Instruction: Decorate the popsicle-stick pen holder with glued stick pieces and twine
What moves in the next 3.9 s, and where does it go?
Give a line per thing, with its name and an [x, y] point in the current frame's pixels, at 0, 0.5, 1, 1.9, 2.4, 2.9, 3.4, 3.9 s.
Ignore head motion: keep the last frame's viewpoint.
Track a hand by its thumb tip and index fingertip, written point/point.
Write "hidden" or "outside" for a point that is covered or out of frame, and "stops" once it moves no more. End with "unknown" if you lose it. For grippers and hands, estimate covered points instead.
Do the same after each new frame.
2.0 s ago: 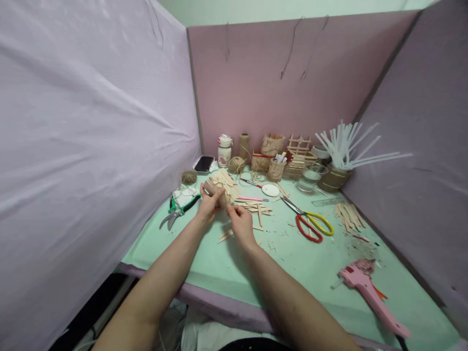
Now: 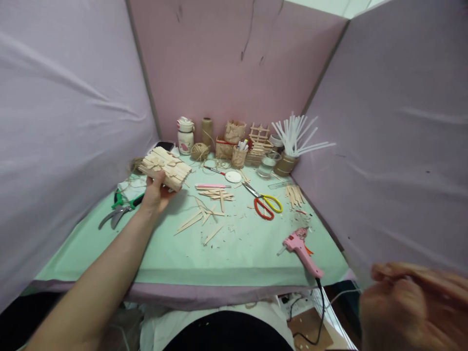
popsicle-stick pen holder: [165, 168] [163, 168] [177, 172] [188, 181] [189, 181] [189, 181] [188, 180] [181, 177]
pink hot glue gun: [300, 248] [298, 246] [262, 215] [221, 220] [221, 221] [221, 221] [220, 220] [273, 221]
strand of jute twine: [197, 203] [187, 203] [195, 216] hidden hidden hidden hidden hidden
left hand: [166, 170]/[160, 167] [161, 171]/[156, 170] [173, 175]/[173, 173] [184, 187]/[182, 184] [185, 187]/[183, 185] [186, 187]/[183, 184] [188, 187]/[180, 184] [178, 182]/[173, 182]
right hand: [367, 264]/[347, 242] [292, 251]/[303, 255] [261, 231]/[254, 225] [223, 235]/[217, 229] [224, 235]/[217, 231] [224, 235]/[218, 233] [224, 232]/[219, 231] [272, 231]/[274, 227]

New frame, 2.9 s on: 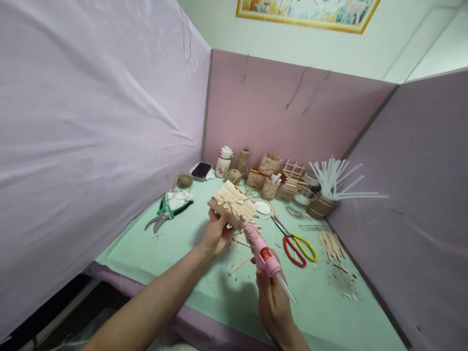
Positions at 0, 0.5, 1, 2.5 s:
popsicle-stick pen holder: [232, 204] [230, 202] [225, 199] [211, 193]
pink hot glue gun: [262, 252] [262, 251] [314, 269] [335, 303]
left hand: [230, 209]/[224, 205] [231, 209]/[221, 204] [224, 202]/[216, 201] [211, 196]/[203, 196]
right hand: [260, 267]/[252, 264] [262, 264]/[252, 261] [311, 281]/[312, 277] [252, 220]/[249, 220]

